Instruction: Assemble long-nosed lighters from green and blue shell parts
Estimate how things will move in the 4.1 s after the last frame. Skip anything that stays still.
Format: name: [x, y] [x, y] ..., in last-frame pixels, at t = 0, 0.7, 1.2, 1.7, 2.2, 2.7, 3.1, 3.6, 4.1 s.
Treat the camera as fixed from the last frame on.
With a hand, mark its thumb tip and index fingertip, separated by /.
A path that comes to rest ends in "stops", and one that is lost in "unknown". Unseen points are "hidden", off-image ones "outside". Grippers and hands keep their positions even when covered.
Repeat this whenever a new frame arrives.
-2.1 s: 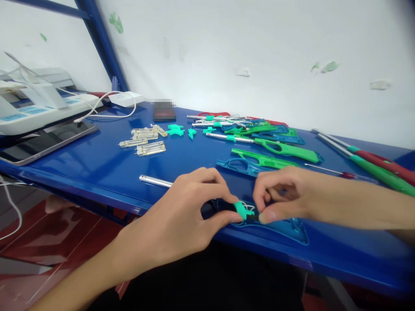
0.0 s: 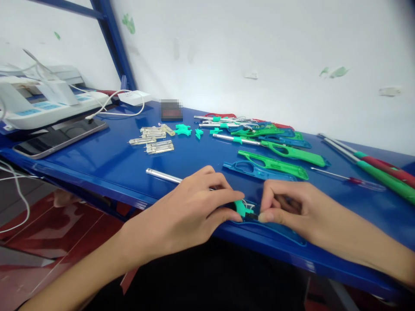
left hand: [236, 211]/[245, 202] [238, 210]/[246, 205] [242, 230]/[253, 209] [244, 229]/[247, 206] [245, 223]/[249, 204] [240, 220]/[251, 204] [208, 200]/[250, 210] [220, 190]/[251, 204] [230, 191]/[242, 208]
right hand: [247, 213]/[272, 222] [291, 235]/[264, 223] [252, 218]/[265, 223] [245, 216]/[263, 221] [257, 217]/[262, 224] [283, 228]/[264, 220] [282, 227]/[263, 221] [280, 223]/[261, 220] [287, 227]/[261, 229]

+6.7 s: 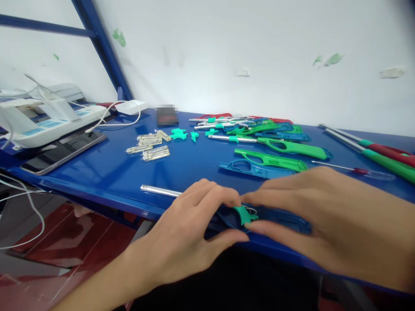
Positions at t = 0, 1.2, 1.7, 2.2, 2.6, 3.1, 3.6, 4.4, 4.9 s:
partly assembled blue lighter with green trigger and metal nozzle: [244, 215] [243, 214] [242, 214] [249, 226] [254, 232] [254, 231] [256, 230] [258, 229] [259, 222]
left hand: [245, 232]/[237, 210] [258, 232]/[238, 201] [250, 229]/[238, 203] [237, 231]/[246, 207] [219, 218]/[236, 222] [225, 221]/[237, 239] [221, 214]/[229, 227] [217, 242]/[232, 241] [200, 217]/[214, 241]
right hand: [249, 222]/[242, 209] [261, 225]/[238, 210] [260, 226]/[238, 208] [285, 245]/[248, 221] [280, 278]/[259, 235] [289, 282]/[261, 238] [293, 288]/[263, 236] [291, 268]/[263, 231] [287, 262]/[264, 227]

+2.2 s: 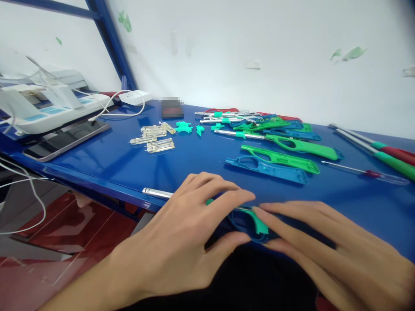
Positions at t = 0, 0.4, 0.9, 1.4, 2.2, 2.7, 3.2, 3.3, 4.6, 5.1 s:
partly assembled blue lighter with green trigger and metal nozzle: [257, 223] [261, 229] [261, 228] [264, 227] [266, 227] [268, 220] [266, 211] [264, 211] [273, 208] [270, 208]
left hand: [244, 227]/[255, 203] [226, 213]/[242, 218] [232, 217]/[244, 235] [227, 209]/[235, 223] [222, 238]/[239, 237] [205, 211]/[221, 236] [222, 216]/[241, 234] [220, 207]/[237, 228] [256, 187]/[243, 212] [240, 183]/[249, 194]
right hand: [292, 244]/[257, 217] [285, 276]/[267, 232] [295, 281]/[268, 236] [300, 288]/[272, 233] [298, 268]/[272, 229] [294, 261]/[273, 224] [294, 241]/[270, 213] [290, 239]/[273, 209] [296, 233]/[273, 207] [297, 233]/[271, 209]

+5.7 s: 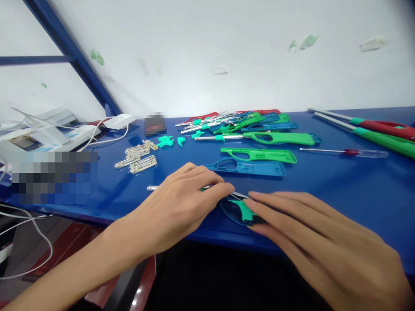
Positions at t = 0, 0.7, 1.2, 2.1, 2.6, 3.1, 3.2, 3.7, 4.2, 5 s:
left hand: [213, 188]/[230, 191] [217, 187]/[229, 197] [217, 187]/[230, 197] [218, 193]/[231, 198] [224, 205]/[233, 201] [230, 215]/[244, 205] [234, 222]/[248, 211] [236, 222]/[248, 223] [233, 225]/[250, 223] [211, 198]/[227, 197]
right hand: [278, 226]/[248, 214] [275, 226]/[242, 214] [265, 224]/[237, 212] [289, 221]/[243, 214] [275, 225]/[244, 214] [275, 226]/[247, 216] [276, 227]/[249, 217] [265, 224]/[247, 212] [261, 222]/[248, 203] [263, 223]/[248, 208]

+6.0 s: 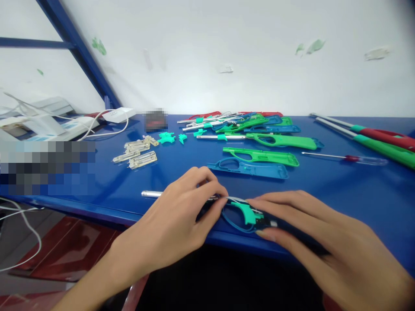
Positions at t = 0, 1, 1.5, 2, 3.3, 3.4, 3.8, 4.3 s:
left hand: [222, 199]/[227, 202] [214, 202]/[230, 204] [222, 206]/[235, 200] [224, 215]/[239, 210] [225, 216]/[241, 198] [229, 217]/[240, 200] [235, 222]/[242, 208] [237, 222]/[241, 209]
right hand: [262, 224]/[243, 206] [262, 224]/[246, 213] [265, 230]/[251, 215] [265, 229]/[251, 218] [269, 230]/[249, 213] [269, 229]/[249, 211] [267, 228]/[241, 203] [266, 226]/[244, 209]

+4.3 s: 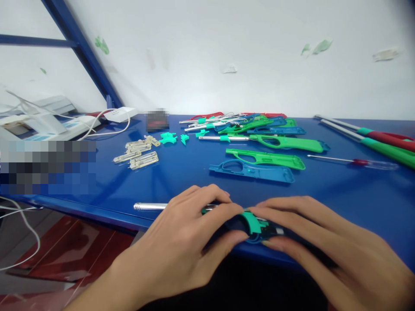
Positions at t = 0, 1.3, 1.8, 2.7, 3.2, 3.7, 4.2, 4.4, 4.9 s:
left hand: [242, 228]/[246, 214] [214, 211]/[237, 211] [203, 205]/[216, 211] [198, 202]/[215, 208] [200, 206]/[217, 208] [201, 210]/[220, 208] [201, 212]/[219, 209] [199, 212]/[217, 208] [205, 212]/[220, 209]
right hand: [272, 232]/[249, 213] [272, 235]/[255, 219] stops

